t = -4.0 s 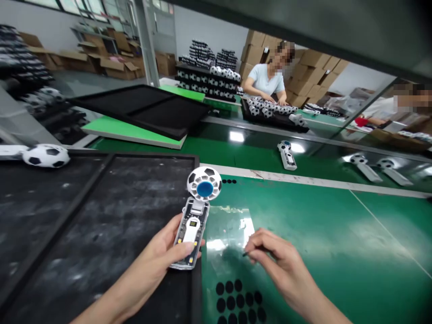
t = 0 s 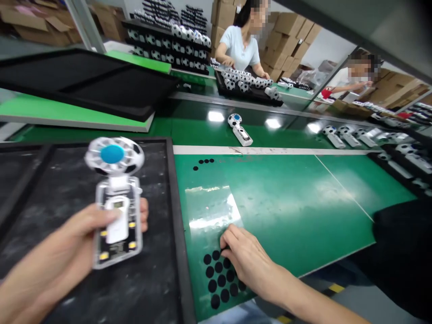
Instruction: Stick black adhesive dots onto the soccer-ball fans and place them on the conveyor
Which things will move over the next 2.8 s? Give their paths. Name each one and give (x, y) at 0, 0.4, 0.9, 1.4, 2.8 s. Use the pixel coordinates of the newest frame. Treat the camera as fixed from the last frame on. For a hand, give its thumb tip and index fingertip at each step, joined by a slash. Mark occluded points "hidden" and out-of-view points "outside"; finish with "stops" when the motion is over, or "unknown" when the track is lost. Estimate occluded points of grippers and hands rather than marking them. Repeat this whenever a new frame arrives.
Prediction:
soccer-ball handheld fan: (117, 200) (139, 209) (135, 213) (135, 215) (134, 212)
black adhesive dot: (223, 250) (210, 224) (146, 221) (146, 221) (152, 213)
left hand: (123, 207)/(132, 200) (149, 214)/(160, 200) (150, 234)/(156, 194) (154, 233)/(155, 193) (143, 210)/(157, 193)
right hand: (230, 250)/(223, 256) (216, 228)/(213, 232) (159, 215)/(150, 228) (159, 216)/(150, 230) (163, 237)/(169, 195)

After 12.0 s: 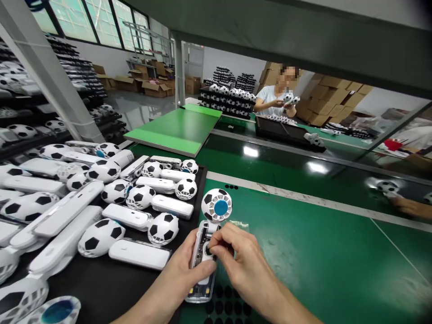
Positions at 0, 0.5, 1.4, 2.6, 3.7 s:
soccer-ball handheld fan: (209, 241) (208, 242) (205, 240) (210, 245) (225, 242)
black adhesive dot: (209, 249) (207, 250) (201, 248) (210, 244) (227, 253)
left hand: (218, 258)/(215, 229) (218, 260)/(216, 229) (211, 245)/(213, 224) (209, 239)/(215, 228) (228, 257)/(221, 223)
right hand: (215, 245)/(213, 256) (217, 249)/(212, 259) (221, 251)/(199, 245) (221, 254)/(216, 226) (223, 250)/(213, 226)

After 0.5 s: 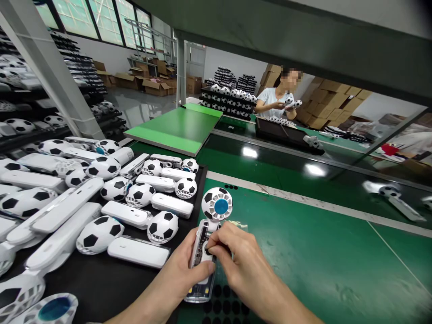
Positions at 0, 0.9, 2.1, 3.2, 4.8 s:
soccer-ball handheld fan: (208, 240) (205, 239) (210, 244) (225, 241) (273, 174)
black adhesive dot: (207, 248) (202, 246) (211, 243) (227, 252) hidden
left hand: (218, 259)/(216, 228) (211, 244)/(213, 223) (209, 238)/(216, 227) (229, 255)/(221, 222) unknown
right hand: (218, 247)/(212, 257) (221, 249)/(200, 243) (221, 253)/(216, 225) (223, 249)/(213, 225) (217, 280)/(209, 285)

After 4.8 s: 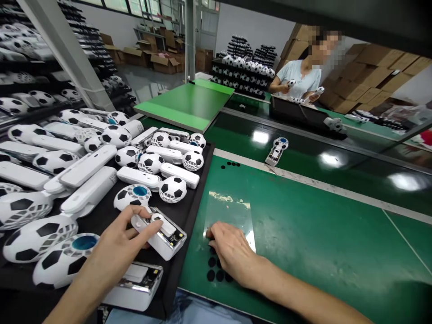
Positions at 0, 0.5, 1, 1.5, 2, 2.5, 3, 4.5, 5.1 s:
soccer-ball handheld fan: hidden (199, 207) (228, 210) (232, 215) (231, 213) (229, 211) (226, 205) (311, 148) (311, 148)
soccer-ball handheld fan: (91, 268) (91, 268) (91, 268) (91, 268) (91, 268) (91, 268) hidden hidden (214, 204)
black adhesive dot: (209, 238) (235, 222) (241, 213) (231, 226) (229, 224) (227, 220) (223, 214) hidden hidden
black adhesive dot: hidden hidden hidden hidden hidden hidden hidden (214, 247) (235, 224)
right hand: (217, 241)/(210, 243) (237, 214)/(235, 219) (240, 211)/(244, 215) (240, 223)/(236, 232) (239, 224)/(237, 233) (245, 228)/(230, 218) (242, 229)/(242, 200) (220, 250)/(216, 258) (237, 218)/(238, 225)

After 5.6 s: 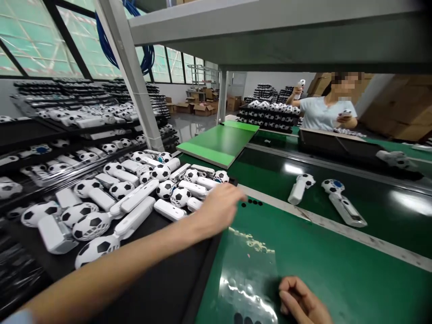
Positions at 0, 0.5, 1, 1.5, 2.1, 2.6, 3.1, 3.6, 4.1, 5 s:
soccer-ball handheld fan: (177, 213) (166, 239) (198, 233) (245, 247) (243, 246) (242, 246) (241, 248) (244, 254) (249, 260) (262, 247)
black adhesive dot: (267, 284) (277, 285) (272, 271) (244, 254) (243, 256) (241, 255) (237, 254) (242, 262) (246, 270) (263, 258)
left hand: (229, 205)/(245, 202) (155, 231)/(168, 217) (193, 253)/(189, 239) (244, 265)/(244, 243) (244, 266)/(245, 243) (243, 266)/(245, 241) (243, 254)/(245, 246) (246, 260)/(248, 252) (251, 268)/(253, 264) (259, 264)/(253, 237)

